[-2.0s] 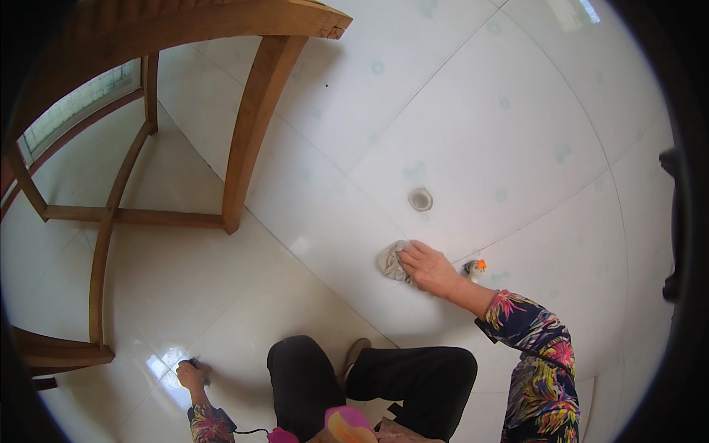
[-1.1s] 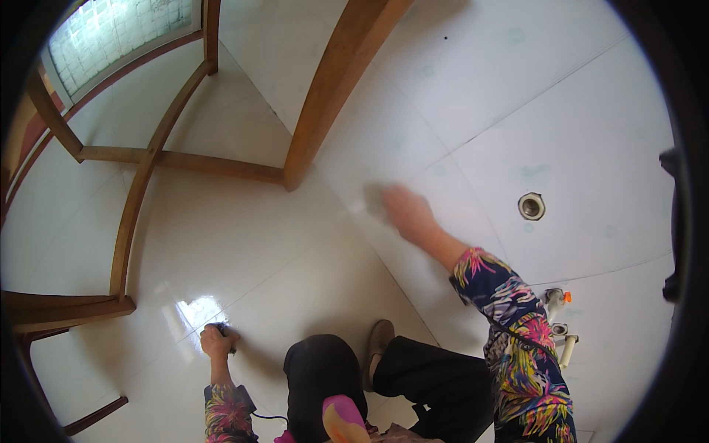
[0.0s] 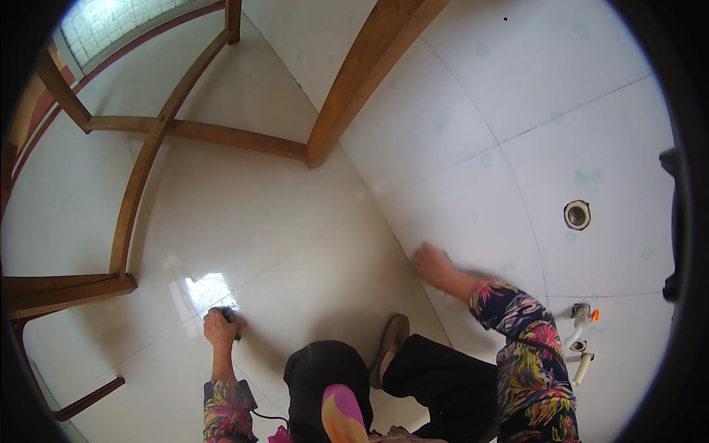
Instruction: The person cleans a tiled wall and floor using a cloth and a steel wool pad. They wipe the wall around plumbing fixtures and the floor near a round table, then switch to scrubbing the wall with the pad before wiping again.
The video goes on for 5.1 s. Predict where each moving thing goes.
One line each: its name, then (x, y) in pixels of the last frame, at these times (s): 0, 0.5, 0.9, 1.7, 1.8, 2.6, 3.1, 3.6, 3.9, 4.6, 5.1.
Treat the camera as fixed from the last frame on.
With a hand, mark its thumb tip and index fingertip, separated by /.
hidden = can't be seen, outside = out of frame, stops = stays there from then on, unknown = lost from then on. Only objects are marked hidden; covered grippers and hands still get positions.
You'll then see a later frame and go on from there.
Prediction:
beige cleaning cloth: (418, 259) (398, 128) (400, 235) (378, 211) (391, 244) (408, 273) (387, 168) (401, 257) (397, 142) (399, 133) (377, 51)
right hand: (426, 267)/(427, 264) (413, 150)/(408, 129) (411, 251)/(410, 244) (391, 223)/(388, 213) (403, 254)/(399, 245) (417, 280)/(415, 276) (408, 191)/(402, 183) (413, 261)/(406, 255) (410, 157)/(406, 143) (412, 149)/(407, 136) (384, 64)/(379, 44)

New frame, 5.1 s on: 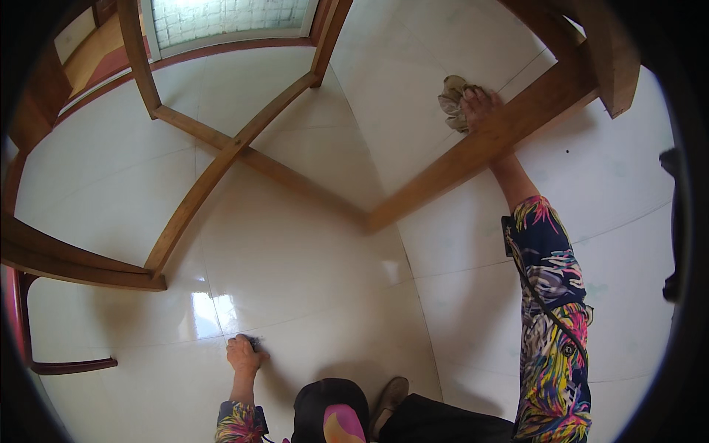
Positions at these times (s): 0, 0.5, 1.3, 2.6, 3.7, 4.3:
beige cleaning cloth: (456, 103) (434, 221) (455, 181) (450, 263) (467, 329) (489, 260)
steel wool pad: (251, 343) (256, 347) (250, 336) (256, 336) (242, 333) (230, 331)
left hand: (266, 357)/(241, 343) (269, 361)/(245, 346) (264, 348)/(240, 335) (272, 350)/(250, 335) (251, 343)/(235, 331) (240, 340)/(223, 327)
right hand: (462, 116)/(459, 97) (447, 232)/(442, 221) (461, 193)/(459, 179) (463, 276)/(457, 266) (476, 336)/(475, 332) (505, 270)/(499, 262)

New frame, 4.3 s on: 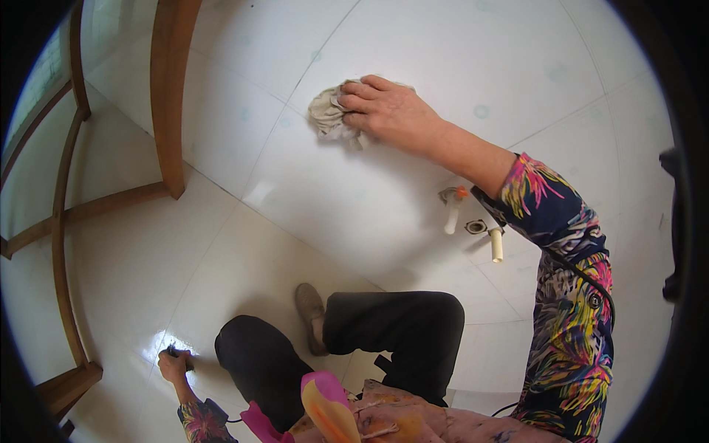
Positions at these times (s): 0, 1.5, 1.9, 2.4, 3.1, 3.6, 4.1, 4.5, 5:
beige cleaning cloth: (335, 113) (426, 197) (456, 135) (430, 169) (416, 164) outside (354, 92) outside (393, 204)
steel wool pad: (174, 353) (195, 361) (194, 354) (195, 357) (189, 359) (197, 364) (206, 368) (236, 380) (215, 374)
left hand: (187, 355)/(168, 355) (206, 363)/(188, 363) (203, 358)/(187, 357) (208, 359)/(190, 361) (200, 360)/(186, 361) (209, 362)/(208, 367) (220, 369)/(202, 373) (249, 376)/(234, 382) (229, 374)/(213, 378)
right hand: (369, 114)/(353, 107) (437, 199)/(437, 200) (476, 146)/(477, 144) (451, 171)/(445, 171) (441, 171)/(439, 169) (494, 1)/outside (390, 94)/(381, 84) (357, 32)/(337, 5) (399, 212)/(395, 207)

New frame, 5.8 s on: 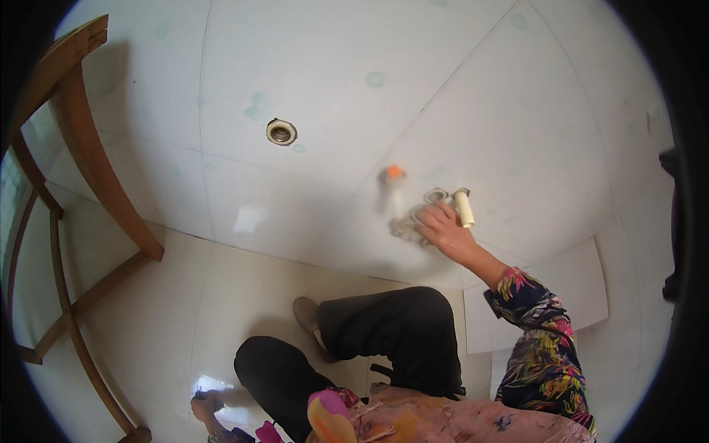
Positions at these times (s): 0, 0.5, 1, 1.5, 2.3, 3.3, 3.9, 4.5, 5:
beige cleaning cloth: (410, 227) (426, 193) (405, 230) (295, 254) (291, 275) (177, 290) (241, 240) (197, 238) (143, 372)
steel wool pad: (202, 396) (199, 395) (201, 395) (179, 397) (180, 400) (177, 405) stops
left hand: (214, 394)/(202, 399) (209, 394)/(197, 400) (214, 393)/(200, 398) (191, 398)/(179, 402) (193, 398)/(179, 403) (191, 404)/(177, 408) stops
right hand: (433, 236)/(425, 229) (443, 188)/(434, 176) (420, 232)/(415, 221) (305, 260)/(303, 252) (283, 264)/(281, 259) (182, 291)/(174, 282) (251, 249)/(251, 249) (205, 271)/(210, 243) (159, 373)/(163, 369)

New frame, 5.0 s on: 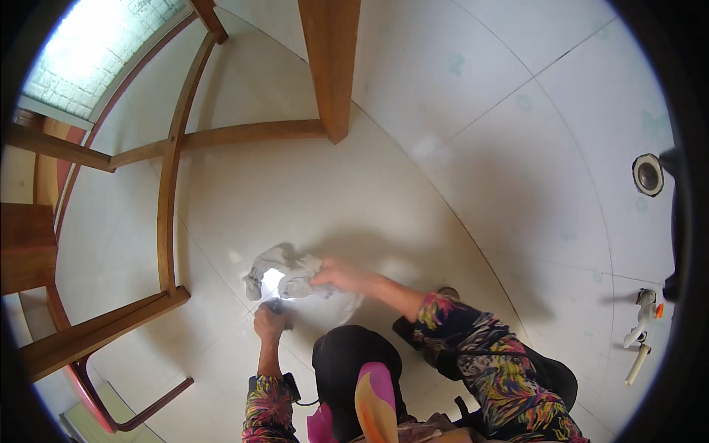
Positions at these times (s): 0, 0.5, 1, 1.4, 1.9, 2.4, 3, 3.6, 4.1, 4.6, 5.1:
beige cleaning cloth: (290, 275) (333, 230) (372, 219) (410, 250) (364, 321) (406, 420) (466, 437) (561, 379) hidden hidden hidden
steel wool pad: (276, 307) (274, 311) (268, 314) (286, 315) (293, 424) outside outside hidden hidden hidden hidden
left hand: (295, 312)/(270, 309) (294, 315)/(269, 312) (285, 318)/(266, 317) (305, 324)/(291, 325) (304, 423)/(290, 422) outside outside unknown
right hand: (312, 285)/(312, 280) (332, 233)/(348, 196) (388, 227)/(388, 216) (389, 284)/(386, 274) (376, 351)/(375, 345) (419, 408)/(409, 408) (468, 422)/(456, 425) (588, 336)/(562, 340) unknown

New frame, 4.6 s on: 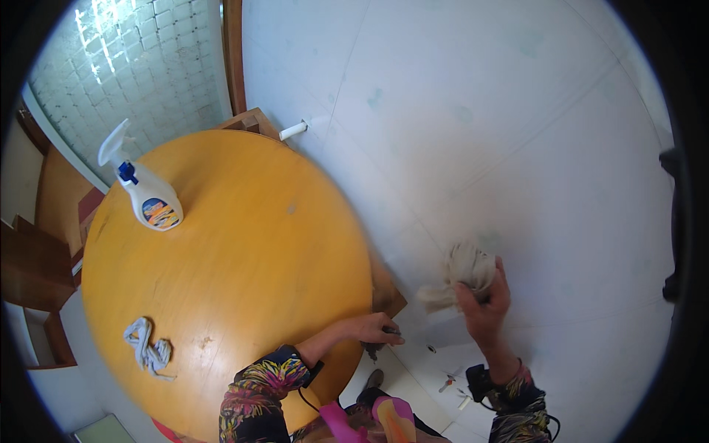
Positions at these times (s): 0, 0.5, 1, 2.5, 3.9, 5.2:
beige cleaning cloth: (465, 274) (418, 246) (333, 124) (333, 251) (340, 235) (341, 232)
steel wool pad: (379, 341) (386, 343) (366, 312) (326, 223) (317, 87) (321, 92)
left hand: (401, 342)/(390, 345) (398, 354)/(385, 354) (384, 313)/(373, 313) (309, 212)/(320, 201) (322, 214)/(331, 205) (328, 211)/(337, 205)
right hand: (461, 284)/(466, 273) (410, 242)/(407, 239) (336, 144)/(334, 142) (325, 233)/(316, 207) (326, 92)/(328, 94) (329, 94)/(330, 96)

